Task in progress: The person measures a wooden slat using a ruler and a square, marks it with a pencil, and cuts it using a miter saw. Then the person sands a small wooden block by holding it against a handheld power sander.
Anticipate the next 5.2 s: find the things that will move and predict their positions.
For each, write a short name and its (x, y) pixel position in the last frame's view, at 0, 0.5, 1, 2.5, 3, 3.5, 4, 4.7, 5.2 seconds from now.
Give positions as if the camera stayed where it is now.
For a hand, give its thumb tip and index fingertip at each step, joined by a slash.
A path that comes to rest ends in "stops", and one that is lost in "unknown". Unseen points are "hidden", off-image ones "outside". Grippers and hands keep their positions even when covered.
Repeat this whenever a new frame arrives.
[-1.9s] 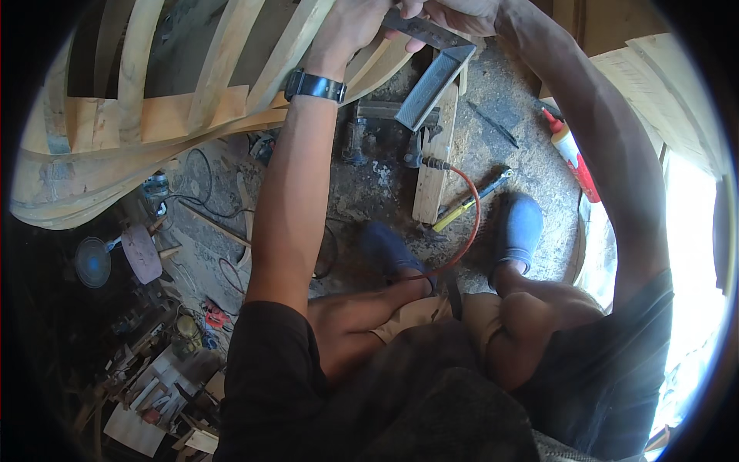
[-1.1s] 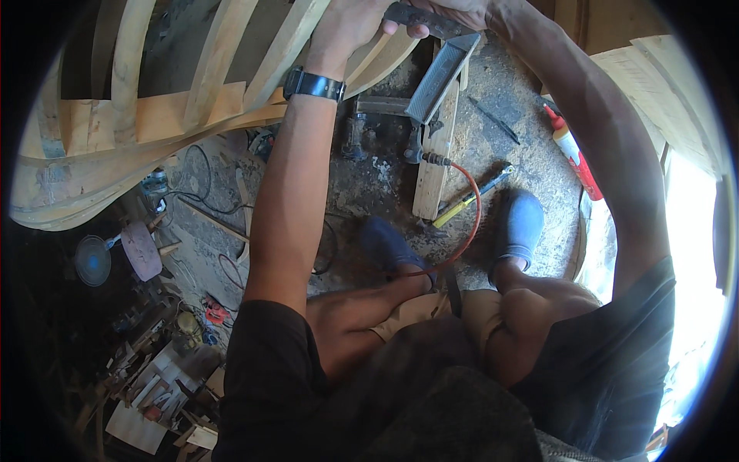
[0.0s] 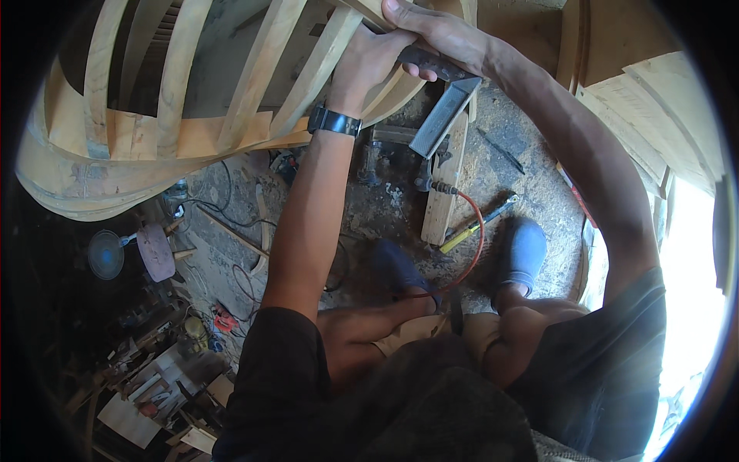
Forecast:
metal try square: (456, 84) (459, 88) (455, 81) (448, 84) (449, 76) (448, 73) (450, 71) (452, 100) (449, 103)
tapered wooden slat: (398, 95) (414, 86) hidden (361, 118) stops
left hand: (433, 21)/(431, 33) (394, 54)/(362, 40) (359, 48)/(396, 43) (396, 51)/(407, 30) (397, 47)/(399, 29) (395, 46)/(388, 28) (396, 47)/(390, 25) (398, 49)/(382, 25) (399, 50)/(384, 27)
right hand: outside/(370, 25) outside/(369, 11) outside/(367, 8) (388, 6)/(392, 6) (387, 8)/(391, 6) (392, 17)/(388, 3) (405, 19)/(400, 11) (392, 26)/(403, 6) (392, 30)/(407, 14)

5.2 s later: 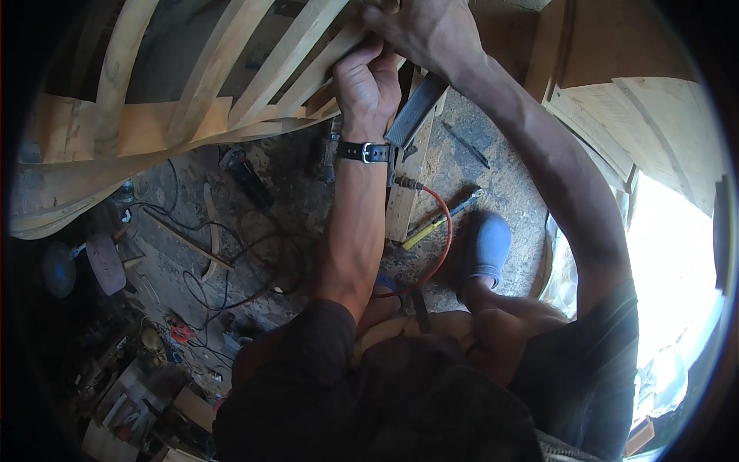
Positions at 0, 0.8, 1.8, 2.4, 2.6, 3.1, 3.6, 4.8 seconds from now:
metal try square: (424, 95) (431, 59) (422, 54) (408, 128) (408, 128) (408, 129) stops
black pen: (466, 144) (466, 144) (438, 108) (408, 90) (405, 85) (398, 95) (393, 104) (405, 100)
left hand: (376, 36)/(362, 11) (370, 35)/(376, 21) (377, 32)/(380, 13) (373, 39)/(381, 19) (370, 38)/(377, 21) (370, 38)/(383, 24) (393, 43)/(397, 28) (370, 36)/(397, 21)
right hand: (376, 13)/outside (460, 151)/(455, 134) (441, 104)/(434, 72) (403, 79)/(389, 52) (403, 75)/(391, 48) (401, 72)/(392, 52) (400, 81)/(387, 58) (408, 82)/(396, 54)

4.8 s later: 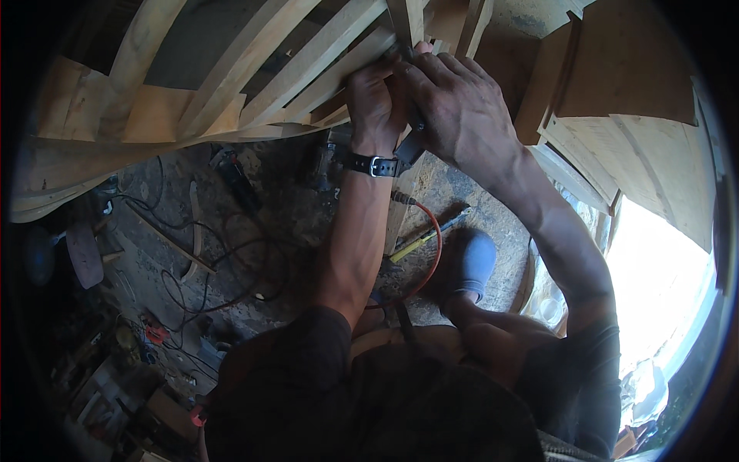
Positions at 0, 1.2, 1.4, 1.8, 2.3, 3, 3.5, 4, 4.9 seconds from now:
metal try square: (409, 150) (407, 150) (408, 148) (412, 62) (433, 74) (460, 84) (495, 195) (471, 185) (471, 185)
black pen: (415, 118) (412, 129) (403, 118) (422, 133) (479, 60) (503, 90) (539, 230) (485, 67) (496, 103)
left hand: (383, 49)/(410, 37) (393, 51)/(411, 39) (402, 61)/(407, 44) (391, 51)/(399, 35) (396, 51)/(386, 22) (376, 45)/(389, 24) stops
right hand: (419, 101)/(411, 72) (417, 106)/(411, 79) (410, 94)/(404, 71) (422, 109)/(414, 81) (437, 42)/(464, 14) (473, 112)/(494, 87) (513, 237)/(528, 227) (444, 92)/(460, 63) (468, 101)/(478, 89)

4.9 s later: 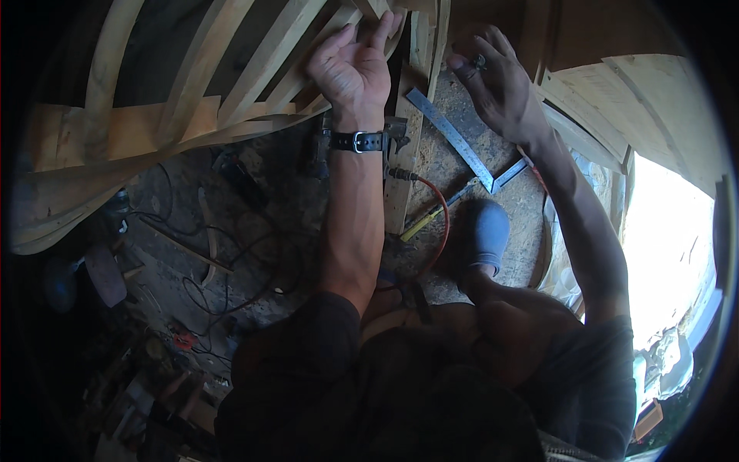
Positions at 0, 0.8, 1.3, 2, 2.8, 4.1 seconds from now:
metal try square: (464, 150) (453, 146) (468, 141) (413, 67) (456, 18) (458, 13)
black pen: (477, 62) (503, 173) (516, 201) (440, 91) (402, 70) (403, 58)
left hand: (341, 28)/(350, 3) (348, 33)/(348, 4) (353, 37)/(352, 7) (347, 41)/(343, 7) (349, 41)/(335, 3) (357, 44)/(334, 7)
right hand: (446, 65)/(456, 52) (479, 181)/(478, 162) (508, 190)/(505, 165) (446, 94)/(436, 64) (412, 71)/(400, 42) (410, 65)/(402, 20)

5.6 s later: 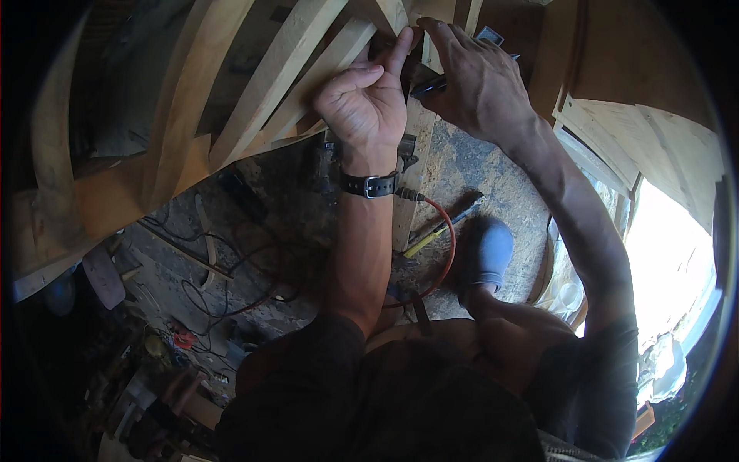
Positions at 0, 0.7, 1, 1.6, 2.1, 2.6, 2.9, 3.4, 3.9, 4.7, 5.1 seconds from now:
metal try square: (487, 38) (434, 90) (429, 89) (434, 84) hidden hidden hidden hidden hidden hidden hidden
black pen: (432, 85) (525, 110) (485, 152) (427, 125) (409, 92) (425, 150) (423, 145) (424, 143) (421, 139) (417, 140) (424, 134)
left hand: (374, 70)/(341, 11) (376, 70)/(359, 15) (379, 76)/(368, 13) (354, 81)/(383, 33) (357, 74)/(363, 18) (351, 71)/(368, 16) (354, 69)/(361, 19) (360, 71)/(359, 16) (349, 78)/(363, 13) (346, 79)/(357, 16) (356, 83)/(365, 18)
right hand: (431, 84)/(430, 32) (438, 89)/(466, 59) (440, 183)/(463, 132) (420, 141)/(415, 119) (416, 132)/(412, 110) (413, 114)/(411, 96) (412, 111)/(410, 90) (410, 103)/(404, 79) (406, 97)/(402, 77) (408, 93)/(405, 74) (417, 103)/(414, 87)

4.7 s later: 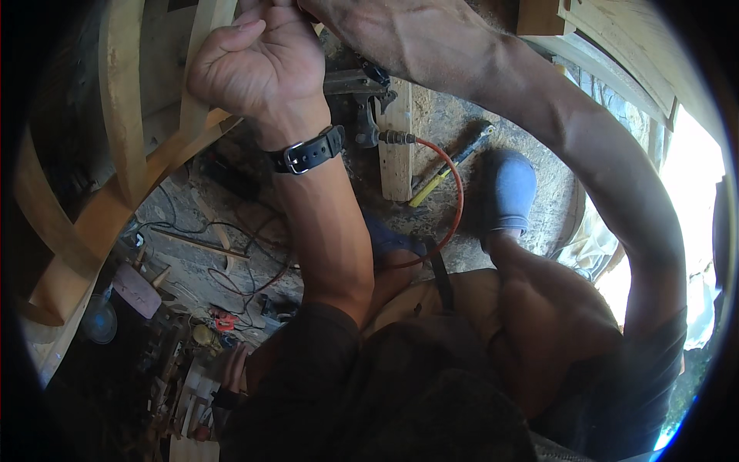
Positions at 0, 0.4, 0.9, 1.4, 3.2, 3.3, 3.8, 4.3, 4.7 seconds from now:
metal try square: hidden hidden hidden (382, 24) hidden hidden hidden (124, 316) (168, 309)
black pen: (375, 73) (381, 63) (385, 55) (461, 86) hidden hidden (148, 432) hidden (164, 320)
tapered wooden slat: hidden hidden hidden hidden outside (152, 439) (177, 373) (183, 324) (207, 322)
left hand: (243, 33)/outside (257, 31)/outside (258, 33)/outside outside (113, 359)/(171, 386) (166, 425)/(222, 412) (176, 357)/(161, 317) (146, 336)/(130, 307) (178, 318)/(181, 298)
right hand: (343, 17)/outside (359, 26)/(350, 7) (369, 31)/(334, 6) (458, 96)/(437, 74) unknown

